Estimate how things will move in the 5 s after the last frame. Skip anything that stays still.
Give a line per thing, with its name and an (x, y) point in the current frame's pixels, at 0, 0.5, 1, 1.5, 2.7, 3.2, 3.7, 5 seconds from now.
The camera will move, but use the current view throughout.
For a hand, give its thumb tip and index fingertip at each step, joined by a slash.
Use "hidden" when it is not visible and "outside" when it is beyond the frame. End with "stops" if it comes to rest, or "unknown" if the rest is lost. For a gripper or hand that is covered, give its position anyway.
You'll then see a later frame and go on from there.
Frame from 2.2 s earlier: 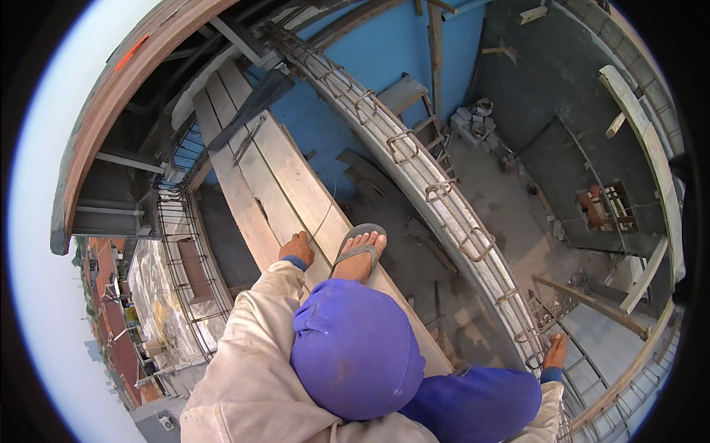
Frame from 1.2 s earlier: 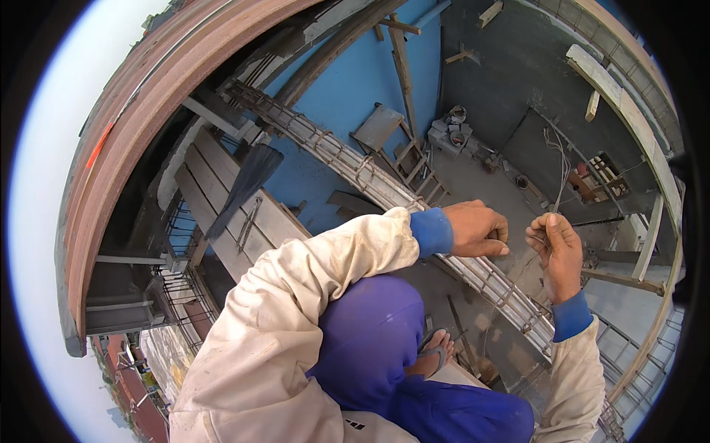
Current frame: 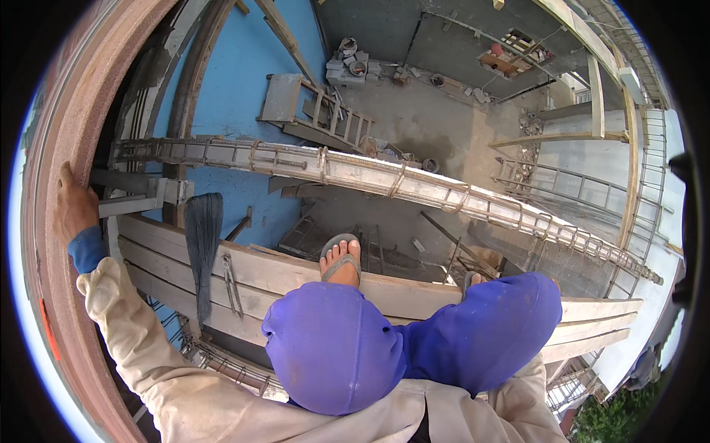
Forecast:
thin tie wire: hidden hidden (518, 318) hidden (506, 299) (502, 315) (496, 327) (302, 253)
thin tie wire: hidden hidden (519, 317) hidden (506, 297) (509, 315) (512, 322) (483, 328)
left hand: (77, 190)/(65, 163) (76, 187)/(61, 161) (79, 187)/(65, 160) (77, 177)/(62, 150) (94, 162)/(77, 141) (99, 128)/(79, 110) unknown
right hand: (557, 281)/(554, 280) (507, 360)/(503, 361) (511, 327)/(510, 327) (496, 309)/(498, 312) (497, 305)/(498, 305) (499, 330)/(498, 328) (500, 338)/(499, 332) (316, 263)/(314, 257)

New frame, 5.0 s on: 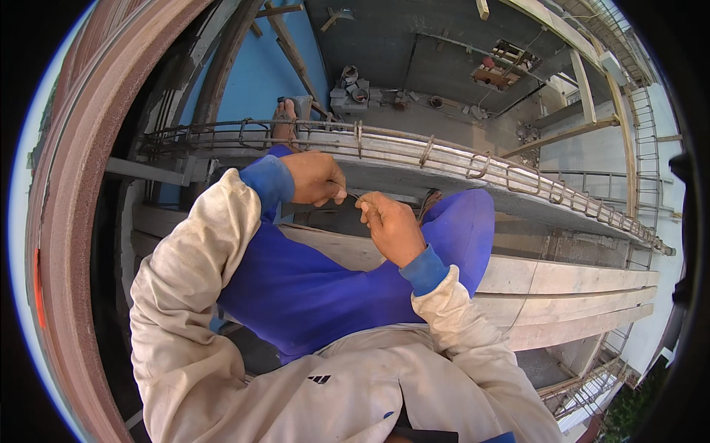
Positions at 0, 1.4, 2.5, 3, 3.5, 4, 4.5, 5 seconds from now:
thin tie wire: (352, 196) (347, 184) (352, 160) (351, 189) (355, 176) (351, 176) (350, 172) (350, 160)
left hand: (342, 195)/(334, 198) (351, 146)/(347, 143) (348, 141)/(348, 137) (350, 158)/(354, 137) (356, 156)/(355, 135) (355, 158)/(358, 141) stops
right hand: (367, 204)/(362, 203) (360, 170)/(356, 169) (353, 166)/(355, 161) (357, 162)/(356, 165) (370, 152)/(369, 121) (366, 156)/(362, 120) (362, 157)/(358, 121) (353, 167)/(352, 160)

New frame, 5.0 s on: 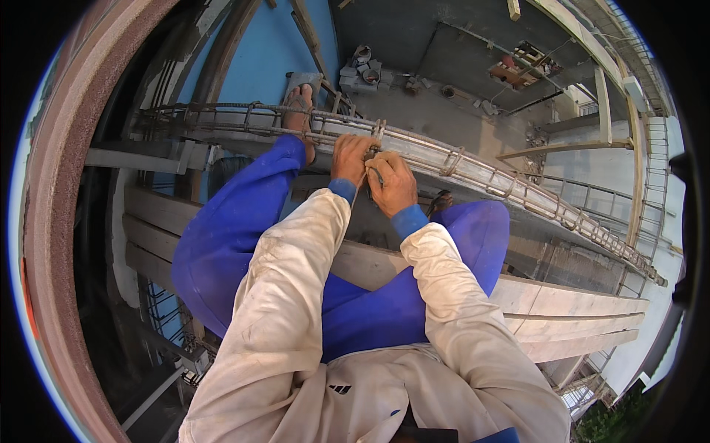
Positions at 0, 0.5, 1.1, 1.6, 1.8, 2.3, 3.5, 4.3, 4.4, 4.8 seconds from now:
thin tie wire: (369, 162) (382, 146) (377, 153) (380, 149) (383, 151) (365, 174) (374, 174) hidden hidden hidden
left hand: (375, 154)/(376, 143) (375, 150)/(377, 144) (375, 148)/(375, 141) (375, 149)/(374, 144) (374, 150)/(374, 145) (376, 150)/(377, 143) (362, 145)/(359, 136) (256, 244)/(237, 221) (221, 235)/(214, 221) (275, 268)/(256, 257)
right hand: (373, 172)/(373, 164) (394, 142)/(397, 143) (390, 170)/(388, 149) (379, 169)/(380, 152) (374, 178)/(381, 159) (357, 186)/(358, 177) (437, 197)/(431, 197) (518, 291)/(530, 274) (522, 286)/(535, 271) (535, 267)/(549, 256)

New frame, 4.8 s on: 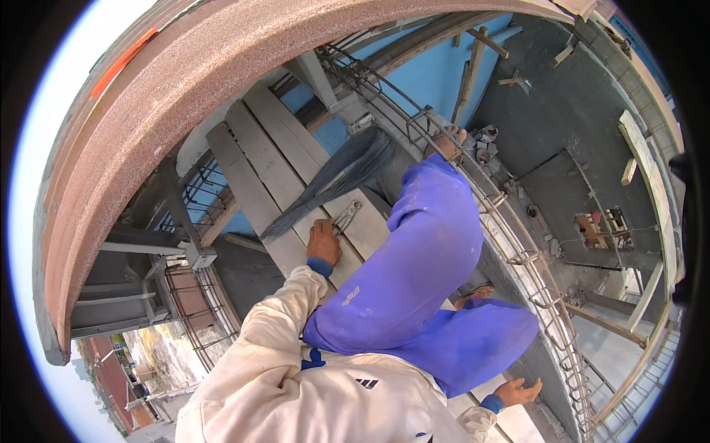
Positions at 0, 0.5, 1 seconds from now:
metal pincer pliers: (343, 219) (335, 151) (538, 218)
left hand: (338, 240)/(332, 219) (336, 173)/(336, 161) (525, 193)/(520, 192)
right hand: (525, 379)/(542, 376) (509, 266)/(510, 253) (526, 244)/(516, 248)

